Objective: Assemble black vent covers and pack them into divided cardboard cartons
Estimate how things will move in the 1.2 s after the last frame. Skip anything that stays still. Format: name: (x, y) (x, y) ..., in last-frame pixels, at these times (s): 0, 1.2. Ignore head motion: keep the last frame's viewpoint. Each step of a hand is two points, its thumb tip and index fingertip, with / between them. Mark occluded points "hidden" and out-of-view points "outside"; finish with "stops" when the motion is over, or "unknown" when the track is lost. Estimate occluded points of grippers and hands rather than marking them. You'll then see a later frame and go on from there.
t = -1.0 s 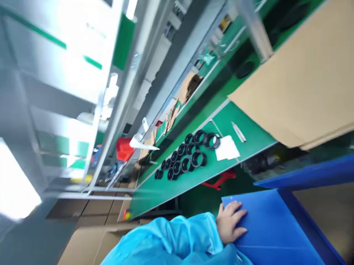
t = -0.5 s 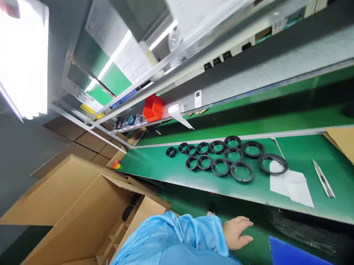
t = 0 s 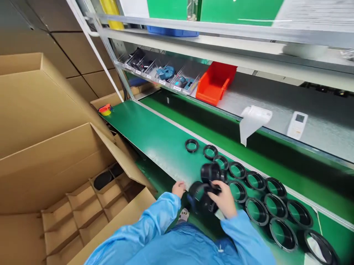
left hand: (186, 186)/(186, 184) (247, 248)/(241, 239)
right hand: (211, 192)/(213, 184) outside

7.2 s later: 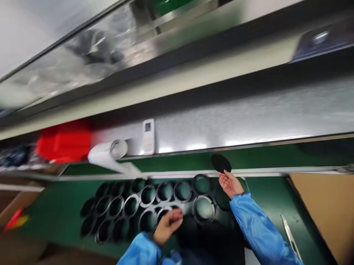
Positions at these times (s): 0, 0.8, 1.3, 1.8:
round black vent cover: (221, 163) outside outside (169, 259)
left hand: (185, 208)/(184, 201) (115, 244)/(135, 243) (111, 247)/(131, 253) (150, 252)/(168, 256)
right hand: (222, 173)/(222, 174) (124, 264)/(125, 251) outside/(119, 257) outside/(176, 236)

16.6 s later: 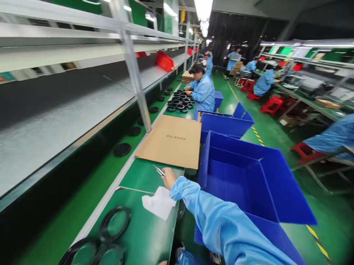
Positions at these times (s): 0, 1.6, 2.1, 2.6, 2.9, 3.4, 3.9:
blue corrugated plastic box: (248, 188) (300, 183) (291, 188) (324, 199) (310, 198) (298, 194) (297, 193)
silver utility knife: (160, 172) hidden outside (343, 221) (319, 207) (298, 186) (295, 193)

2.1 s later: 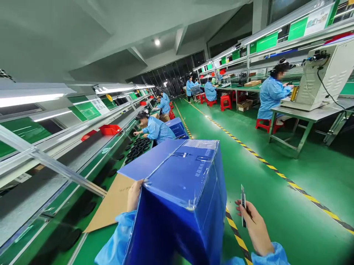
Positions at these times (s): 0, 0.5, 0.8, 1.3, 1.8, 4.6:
blue corrugated plastic box: (180, 195) (188, 195) (191, 197) (193, 195) (196, 194) (164, 202)
silver utility knife: (243, 205) (215, 203) (204, 199) (197, 187) (201, 193) (235, 201)
right hand: (240, 206)/(237, 202) (212, 207)/(211, 199) (201, 202)/(200, 200) (204, 193)/(197, 184) (211, 201)/(201, 190) (236, 204)/(233, 202)

